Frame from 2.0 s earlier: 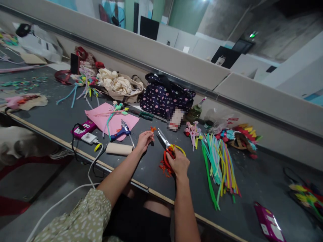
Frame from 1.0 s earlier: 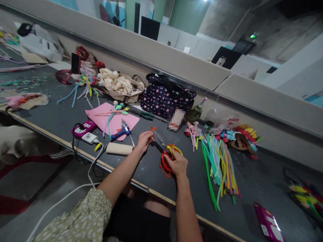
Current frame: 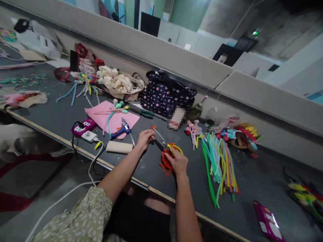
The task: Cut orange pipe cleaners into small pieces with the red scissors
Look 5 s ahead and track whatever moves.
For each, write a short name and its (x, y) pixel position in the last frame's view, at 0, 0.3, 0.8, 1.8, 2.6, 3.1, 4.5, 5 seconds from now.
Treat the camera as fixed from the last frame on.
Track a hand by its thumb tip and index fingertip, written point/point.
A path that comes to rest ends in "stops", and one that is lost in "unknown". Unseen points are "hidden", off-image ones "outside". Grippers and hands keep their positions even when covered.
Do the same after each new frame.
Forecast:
red and yellow handled scissors: (166, 147) (166, 146) (169, 145) (166, 147) (169, 145) (168, 146) (174, 146) (182, 144)
left hand: (155, 132)/(154, 132) (155, 132)/(154, 132) (154, 132)/(153, 131) (154, 131)/(153, 131) (156, 133)/(156, 131) (154, 132)/(153, 130) (158, 134)/(158, 132) (159, 138)/(159, 137)
right hand: (166, 153)/(171, 147) (167, 152)/(171, 147) (169, 151)/(175, 146) (166, 153)/(170, 146) (169, 151)/(174, 145) (168, 152)/(173, 145) (173, 149)/(180, 144) (177, 149)/(184, 145)

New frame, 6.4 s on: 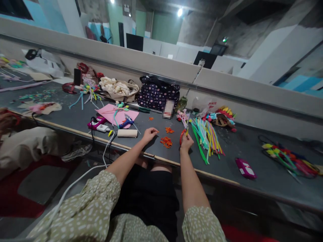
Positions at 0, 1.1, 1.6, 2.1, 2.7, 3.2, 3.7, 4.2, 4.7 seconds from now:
red and yellow handled scissors: (185, 132) (184, 132) (183, 131) (188, 124) (190, 121) (191, 122) stops
small orange pipe cleaner piece: hidden hidden hidden hidden hidden hidden hidden (160, 121) (155, 117)
left hand: (157, 133)/(158, 133) (159, 140)/(163, 139) (161, 129)/(162, 128) (169, 128)/(172, 127) (170, 128)/(171, 129) (168, 126)/(169, 127) (164, 127)/(165, 126) (161, 121)/(161, 122) (157, 117)/(156, 117)
right hand: (184, 132)/(185, 132) (184, 132)/(183, 132) (183, 132)/(183, 131) (186, 126)/(184, 125) (184, 124)/(184, 124) stops

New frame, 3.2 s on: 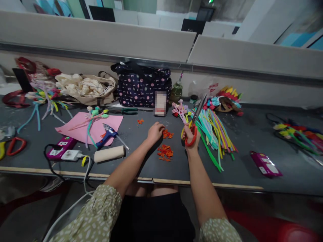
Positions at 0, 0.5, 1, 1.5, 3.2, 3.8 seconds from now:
red and yellow handled scissors: (193, 122) (193, 123) (192, 124) (193, 124) (192, 123) (163, 134)
small orange pipe cleaner piece: hidden hidden (152, 124) (144, 121) (136, 114) (142, 118)
left hand: (163, 129)/(165, 129) (159, 132)/(160, 129) (153, 124)/(154, 125) (148, 119)/(146, 121) (139, 113)/(137, 115) (144, 118)/(142, 119)
right hand: (186, 127)/(185, 125) (186, 126)/(186, 126) (185, 127)/(185, 126) (185, 127)/(185, 126) (184, 127)/(184, 126) (167, 140)/(167, 133)

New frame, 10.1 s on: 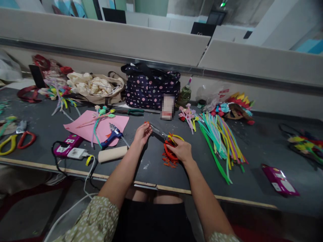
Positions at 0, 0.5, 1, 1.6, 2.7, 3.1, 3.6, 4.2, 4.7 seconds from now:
red and yellow handled scissors: (166, 138) (166, 138) (165, 138) (164, 137) (168, 136) (169, 135) (178, 135) (183, 132) (184, 131)
left hand: (150, 125)/(148, 124) (149, 125)/(148, 124) (150, 126)/(148, 125) (150, 126)/(148, 124) (145, 122)/(143, 123) (147, 124)/(145, 124) (150, 125)/(148, 124) (167, 146)/(167, 145) (169, 139)/(173, 135)
right hand: (168, 144)/(170, 137) (167, 144)/(170, 137) (167, 144)/(170, 137) (166, 144)/(168, 139) (168, 142)/(172, 138) (169, 140)/(175, 137) (178, 136)/(182, 135) (182, 134)/(183, 135) (183, 133)/(183, 135)

